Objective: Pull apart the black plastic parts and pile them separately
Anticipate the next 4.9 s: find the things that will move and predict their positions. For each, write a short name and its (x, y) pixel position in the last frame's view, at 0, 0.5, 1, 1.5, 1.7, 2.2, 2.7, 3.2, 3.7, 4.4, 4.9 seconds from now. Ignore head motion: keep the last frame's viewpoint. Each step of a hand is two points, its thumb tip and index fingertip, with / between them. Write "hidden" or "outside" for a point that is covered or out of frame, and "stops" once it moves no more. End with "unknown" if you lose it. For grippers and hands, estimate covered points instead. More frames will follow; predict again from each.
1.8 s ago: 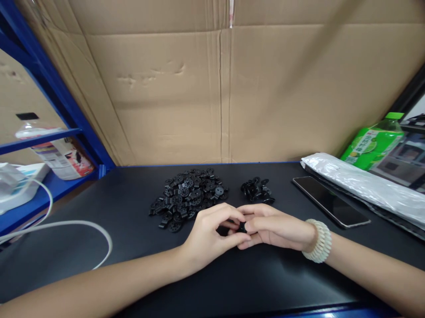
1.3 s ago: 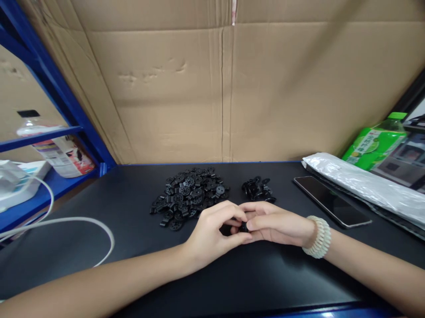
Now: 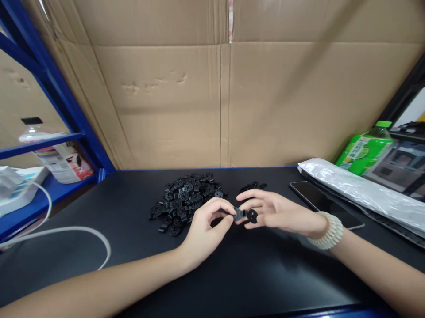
black plastic hinged part: hidden hidden hidden (233, 203) (236, 217) (237, 226) (241, 239) (241, 237) (243, 235) hidden hidden
left hand: (232, 219)/(237, 218) (243, 252)/(252, 241) (223, 200)/(226, 194) (231, 209)/(235, 198) (238, 227)/(242, 212) (241, 235)/(247, 225) (244, 247)/(250, 238) (247, 250)/(250, 239) (237, 238)/(243, 231) (236, 237)/(248, 239) (204, 201)/(204, 194)
right hand: (258, 222)/(242, 199) (262, 192)/(252, 179) (262, 187)/(254, 185) (255, 194)/(248, 189) (240, 219)/(233, 222) (236, 226)/(230, 230) (239, 245)/(226, 229) (243, 242)/(228, 222) (243, 244)/(227, 223) (263, 195)/(256, 172) (256, 207)/(243, 194)

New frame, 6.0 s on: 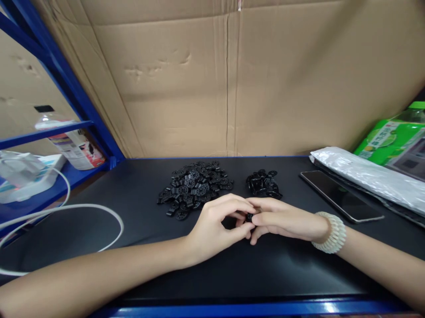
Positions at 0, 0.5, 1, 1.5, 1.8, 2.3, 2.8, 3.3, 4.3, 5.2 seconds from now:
black plastic hinged part: (249, 217) (249, 222) (248, 224) (257, 215) (258, 200) (272, 193) hidden hidden hidden hidden
black plastic hinged part: hidden hidden hidden hidden hidden hidden hidden (249, 217) (249, 223) (256, 225)
left hand: (251, 225)/(258, 216) (254, 232)/(258, 227) (255, 232)/(256, 230) (247, 230)/(245, 236) (248, 231)/(259, 222) (245, 233)/(256, 222) (204, 194)/(206, 191) (258, 228)/(252, 215) (264, 238)/(256, 222) (254, 235)/(251, 230)
right hand: (250, 223)/(241, 219) (250, 229)/(241, 221) (250, 224)/(243, 220) (253, 215)/(243, 206) (254, 192)/(255, 199) (261, 178)/(261, 183) (269, 173)/(261, 173) (246, 201)/(237, 204) (253, 232)/(240, 218) (260, 238)/(243, 218)

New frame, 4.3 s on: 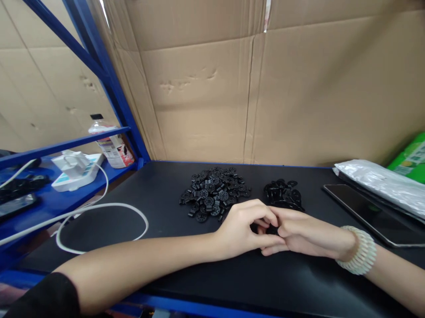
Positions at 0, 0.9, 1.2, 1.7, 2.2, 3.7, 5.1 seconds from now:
black plastic hinged part: (272, 230) (279, 233) (277, 225) (289, 190) hidden hidden hidden
left hand: (288, 247)/(279, 230) (277, 244)/(275, 237) (264, 223)/(269, 222) (268, 240)/(277, 244) (261, 245)/(261, 230) (280, 237)/(281, 229) (267, 231)/(271, 229)
right hand: (277, 239)/(263, 224) (284, 247)/(267, 225) (293, 240)/(259, 205) (289, 201)/(279, 177) (288, 193)/(277, 186) (279, 239)/(264, 222) (290, 244)/(262, 215)

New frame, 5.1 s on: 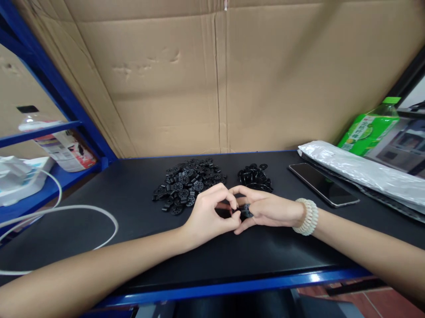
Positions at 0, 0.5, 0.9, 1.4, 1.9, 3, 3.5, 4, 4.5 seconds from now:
black plastic hinged part: (242, 212) (249, 187) hidden hidden hidden hidden hidden hidden hidden
black plastic hinged part: hidden hidden hidden hidden hidden (235, 203) (238, 201) (237, 207) (240, 212)
left hand: (237, 214)/(239, 212) (229, 199)/(231, 199) (234, 213)/(243, 210) (237, 223)/(247, 219) (208, 188)/(207, 191) (235, 208)/(232, 210) (236, 209)/(236, 208) (240, 212)/(241, 206) (246, 218)/(248, 212)
right hand: (255, 221)/(231, 200) (258, 198)/(241, 186) (269, 173)/(252, 158) (274, 171)/(253, 154) (269, 169)/(255, 165) (238, 209)/(235, 207) (237, 206)/(238, 208) (240, 212)/(230, 201) (243, 216)/(225, 192)

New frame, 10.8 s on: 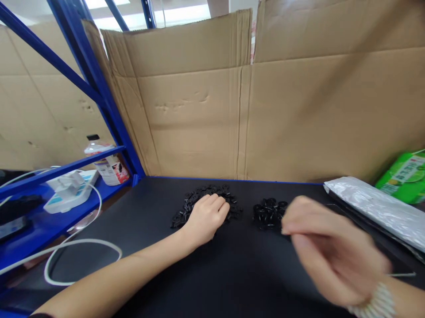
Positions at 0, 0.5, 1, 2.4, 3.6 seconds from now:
black plastic hinged part: hidden (255, 241) (258, 248) (260, 249) hidden
left hand: (226, 210)/(224, 214) (257, 273)/(270, 281) (257, 255)/(261, 244) (248, 252)/(253, 251) (256, 276)/(275, 281)
right hand: (294, 246)/(290, 242) (254, 244)/(250, 244) (255, 252)/(242, 223) (270, 266)/(247, 231) (286, 193)/(281, 189)

